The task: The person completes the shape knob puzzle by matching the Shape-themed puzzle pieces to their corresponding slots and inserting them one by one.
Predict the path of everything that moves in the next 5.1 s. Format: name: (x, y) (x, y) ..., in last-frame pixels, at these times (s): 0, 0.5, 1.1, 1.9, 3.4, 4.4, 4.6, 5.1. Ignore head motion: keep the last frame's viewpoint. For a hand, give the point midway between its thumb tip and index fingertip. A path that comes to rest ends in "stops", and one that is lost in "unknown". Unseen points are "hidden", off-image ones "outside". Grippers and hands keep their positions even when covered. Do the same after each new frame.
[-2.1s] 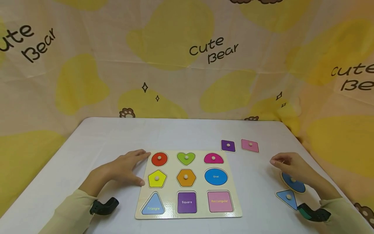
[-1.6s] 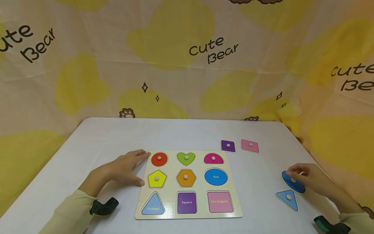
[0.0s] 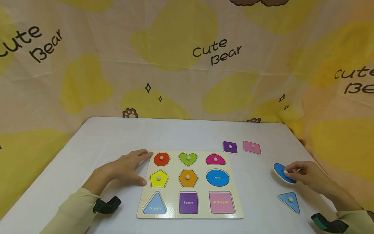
blue oval puzzle piece: (285, 173) (274, 168) (256, 160) (235, 152) (229, 158) (223, 164) (222, 166) (220, 171)
right hand: (284, 174) (273, 168) (255, 162) (234, 154) (227, 160) (222, 166) (221, 168) (218, 171)

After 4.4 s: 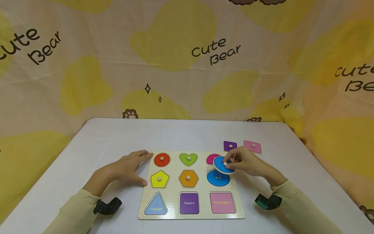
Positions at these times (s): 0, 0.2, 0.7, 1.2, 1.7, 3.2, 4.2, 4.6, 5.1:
blue oval puzzle piece: (224, 164) (222, 166) (220, 171) (219, 175) stops
right hand: (222, 166) (221, 168) (219, 171) (217, 176) (217, 178) (216, 179) (220, 172) (237, 170) (263, 175)

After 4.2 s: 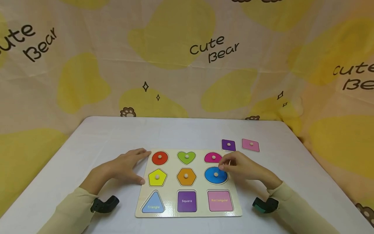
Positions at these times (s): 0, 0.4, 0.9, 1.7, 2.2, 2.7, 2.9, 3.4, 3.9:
light blue triangle puzzle piece: (289, 195) (289, 195) (289, 195) (289, 199) (289, 199) (276, 190) (266, 184) (245, 175) (229, 174)
right hand: (218, 170) (235, 168) (261, 173) (286, 196) (289, 199) (276, 190) (266, 184) (243, 175) (227, 174)

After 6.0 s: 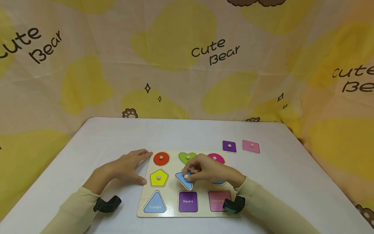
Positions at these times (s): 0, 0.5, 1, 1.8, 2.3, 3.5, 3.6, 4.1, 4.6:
light blue triangle puzzle piece: (185, 179) (174, 182) (163, 188) (155, 197) (155, 198) (154, 203) stops
right hand: (183, 180) (173, 182) (161, 188) (152, 197) (152, 198) (152, 203) stops

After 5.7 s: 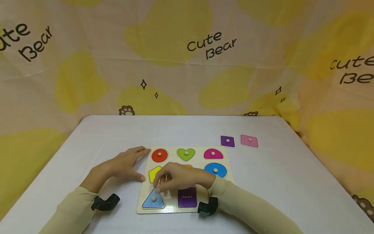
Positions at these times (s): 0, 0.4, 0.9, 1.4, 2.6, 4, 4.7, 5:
purple square puzzle piece: (227, 141) (227, 141) (227, 141) hidden (228, 141) (227, 137) (218, 139) (215, 142)
right hand: (153, 192) (167, 179) (192, 157) (207, 140) (225, 139) (225, 136) (217, 140) (213, 143)

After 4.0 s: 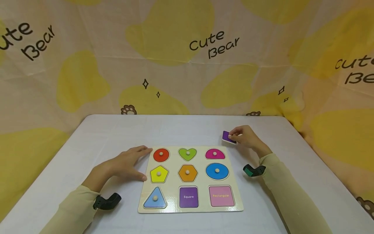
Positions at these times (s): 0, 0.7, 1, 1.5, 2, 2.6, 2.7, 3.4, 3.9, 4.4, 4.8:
purple square puzzle piece: (229, 137) (220, 139) (217, 142) (213, 147) (209, 150) (204, 157) (203, 158) (198, 168) (195, 177) (192, 185) (190, 193)
right hand: (227, 136) (219, 140) (215, 143) (210, 147) (207, 151) (202, 158) (201, 159) (195, 169) (192, 179) (189, 188) (188, 195)

